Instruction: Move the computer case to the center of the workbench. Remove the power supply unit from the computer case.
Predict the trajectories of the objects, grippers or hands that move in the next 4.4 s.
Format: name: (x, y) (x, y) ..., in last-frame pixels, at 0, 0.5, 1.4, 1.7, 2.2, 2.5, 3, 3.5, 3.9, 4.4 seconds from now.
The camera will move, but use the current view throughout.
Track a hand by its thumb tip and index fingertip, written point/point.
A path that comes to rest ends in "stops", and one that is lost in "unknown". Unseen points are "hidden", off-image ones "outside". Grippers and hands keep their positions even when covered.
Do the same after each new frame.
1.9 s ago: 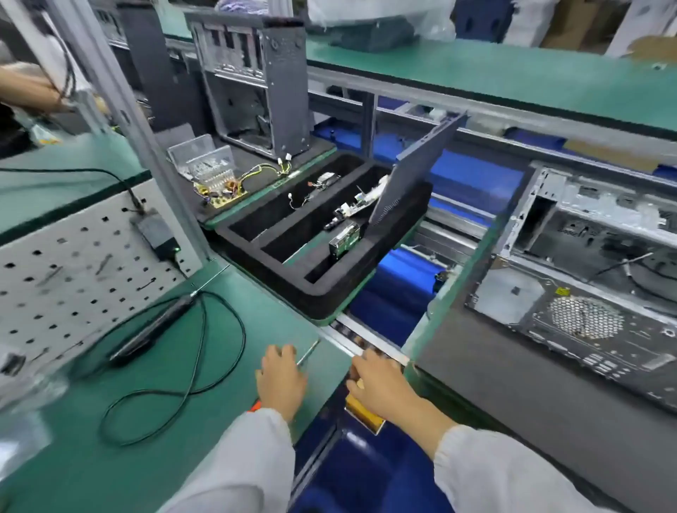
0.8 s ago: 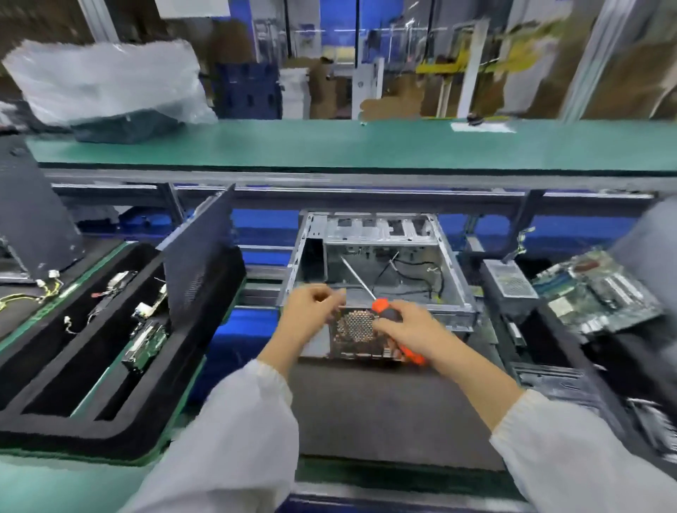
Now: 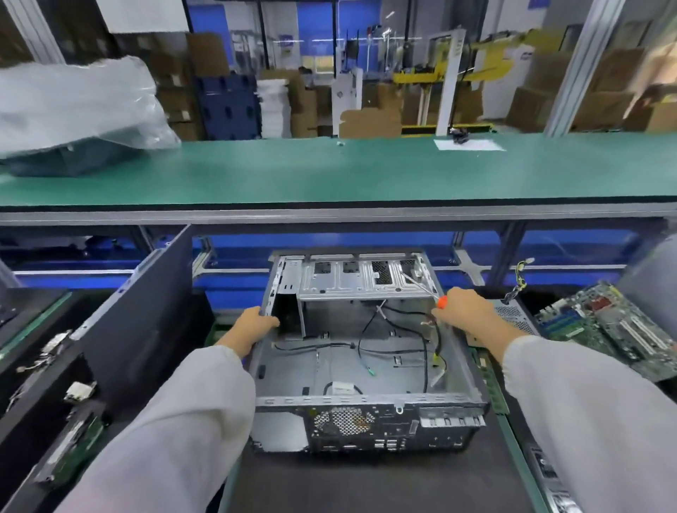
orange and black screwdriver: (443, 303) (451, 302) (454, 302) (456, 316) (454, 318) (472, 316) (479, 325) (504, 366) (569, 390) (458, 337)
open black computer case: (362, 349) (362, 355) (349, 277) (350, 278) (351, 278) (369, 271) stops
left hand: (276, 324)/(271, 322) (267, 325)/(270, 321) (262, 300)/(247, 266) (272, 317)/(267, 307) (266, 326)/(269, 316) (290, 325)/(291, 315) (305, 316)/(288, 318) (435, 356)/(431, 380) (568, 382)/(582, 391) (447, 326)/(467, 331)
right hand: (436, 310)/(449, 316) (436, 319)/(453, 318) (438, 299)/(445, 288) (439, 314)/(449, 298) (441, 318)/(447, 303) (459, 315)/(469, 303) (458, 314)/(477, 323) (491, 356)/(506, 377) (560, 404)/(552, 378) (502, 340)/(527, 320)

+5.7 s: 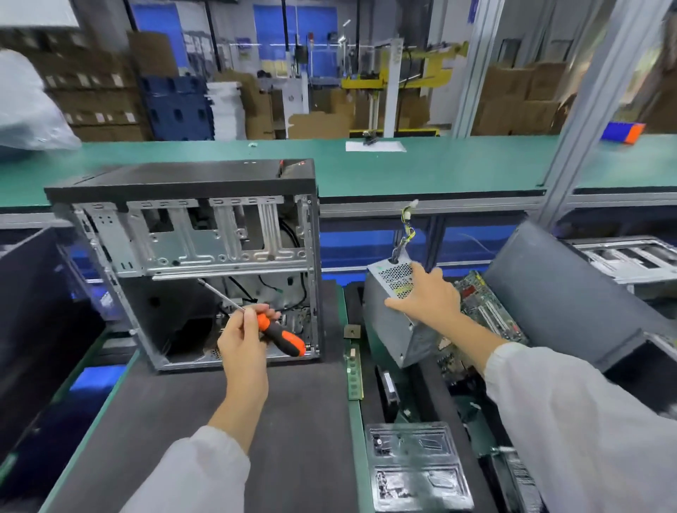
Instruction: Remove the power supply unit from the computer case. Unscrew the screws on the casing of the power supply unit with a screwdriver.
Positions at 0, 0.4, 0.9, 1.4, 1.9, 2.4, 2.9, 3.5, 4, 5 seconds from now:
orange and black screwdriver: (262, 320) (252, 354) (146, 392) (231, 370) (272, 380) (226, 382) (237, 393) (261, 400) (281, 416) (228, 406)
gray power supply unit with cables: (400, 313) (352, 393) (214, 449) (208, 471) (215, 459) (160, 463) (176, 456) (167, 457) (195, 454) (206, 462)
left hand: (250, 311)/(270, 311) (237, 333)/(264, 343) (150, 377)/(165, 372) (207, 369)/(209, 337) (255, 418)/(211, 361) (142, 401)/(147, 395) (146, 401)/(170, 384) (158, 400)/(168, 386) (191, 395)/(175, 422) (193, 404)/(204, 396)
right hand: (385, 300)/(412, 265) (330, 387)/(357, 330) (177, 439)/(241, 384) (223, 400)/(226, 399) (256, 387)/(265, 397) (213, 390)/(216, 384) (227, 400)/(230, 401) (237, 407)/(246, 413) (258, 430)/(267, 438) (219, 420)/(237, 411)

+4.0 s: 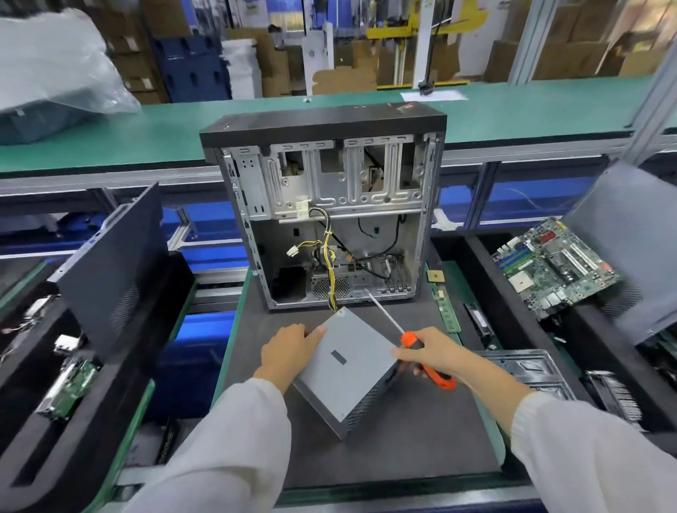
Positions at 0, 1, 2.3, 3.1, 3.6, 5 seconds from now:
orange and black screwdriver: (409, 340) (377, 327) (324, 279) (325, 283) (316, 282) (317, 285)
gray power supply unit with cables: (344, 369) (362, 373) stops
left hand: (323, 325)/(309, 347) (341, 327)/(345, 321) (332, 340)/(327, 327) (332, 337)/(326, 329) (320, 305)/(322, 288) (336, 281)/(339, 271)
right hand: (391, 351)/(398, 359) (380, 335)/(388, 330) (305, 263)/(321, 244) (308, 262)/(323, 244) (302, 250)/(303, 251) (299, 256)/(315, 252)

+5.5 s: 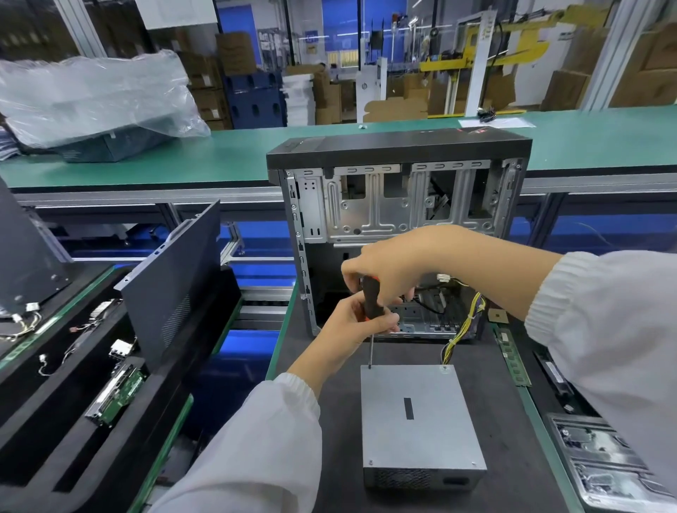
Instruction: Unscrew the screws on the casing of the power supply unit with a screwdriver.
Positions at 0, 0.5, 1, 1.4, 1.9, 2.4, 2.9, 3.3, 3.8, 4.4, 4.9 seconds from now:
orange and black screwdriver: (372, 315) (367, 313) (373, 311) (371, 312) (374, 315) (370, 314) (376, 318) (373, 313) (377, 306) (382, 303) (381, 313)
left hand: (397, 316)/(400, 302) (395, 315)/(399, 303) (393, 311)/(396, 301) (396, 315)/(399, 299) (397, 319)/(399, 306) (402, 318)/(404, 307) (404, 330)/(403, 313) (368, 375)/(372, 364) (374, 367)/(376, 363) (372, 362)/(372, 365) (363, 367)/(372, 365)
right hand: (372, 299)/(358, 285) (348, 304)/(348, 278) (335, 289)/(368, 274) (348, 297)/(371, 276) (360, 287)/(378, 285) (369, 312)/(356, 282) (350, 298)/(376, 290) (376, 296)/(364, 296) (377, 285)/(367, 284) (382, 282)/(372, 281) (380, 296)/(370, 291)

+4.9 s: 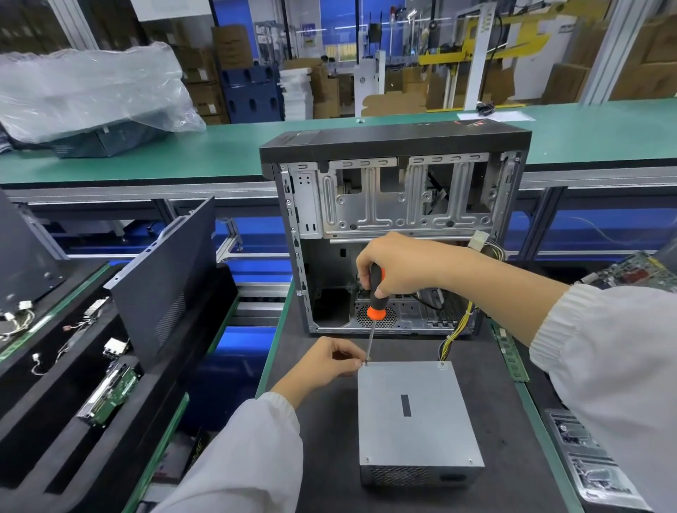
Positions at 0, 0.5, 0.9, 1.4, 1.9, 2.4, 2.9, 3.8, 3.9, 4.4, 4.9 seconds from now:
left hand: (360, 363)/(368, 361) (361, 366)/(373, 362) (364, 335)/(374, 319) (392, 319)/(393, 301) (381, 322)/(389, 311) (350, 364)/(364, 360) (352, 372)/(370, 362) (360, 347)/(369, 341) (362, 366)/(371, 358) (365, 369)/(370, 362) (364, 367)/(369, 364)
right hand: (376, 292)/(366, 288) (352, 299)/(372, 286) (356, 293)/(369, 282) (347, 285)/(383, 281) (379, 312)/(359, 296) (388, 301)/(410, 304) (371, 286)/(369, 296) (372, 300)/(390, 288) (372, 303)/(392, 293) stops

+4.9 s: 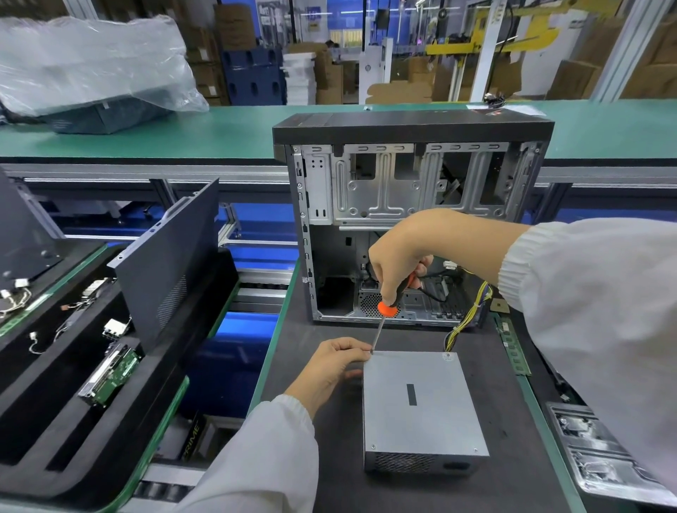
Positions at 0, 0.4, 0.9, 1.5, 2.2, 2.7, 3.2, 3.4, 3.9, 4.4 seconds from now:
orange and black screwdriver: (388, 307) (389, 307) (388, 307) (379, 308) (380, 311) (382, 307) (378, 309) (387, 307) (375, 304) (386, 305)
left hand: (369, 356)/(375, 353) (370, 356)/(375, 353) (370, 356)/(375, 353) (369, 356)/(375, 351) (383, 334)/(390, 336) (362, 340)/(377, 340) (374, 332)/(382, 330) (383, 333)/(385, 330) (385, 336)/(367, 336) (386, 324)/(389, 321)
right hand: (384, 295)/(403, 286) (385, 297)/(404, 287) (387, 296)/(405, 288) (384, 308)/(397, 291) (380, 300)/(384, 275) (386, 288)/(395, 285) (370, 308)/(369, 275) (358, 266)/(396, 263) (352, 290)/(389, 271) (387, 289)/(381, 277)

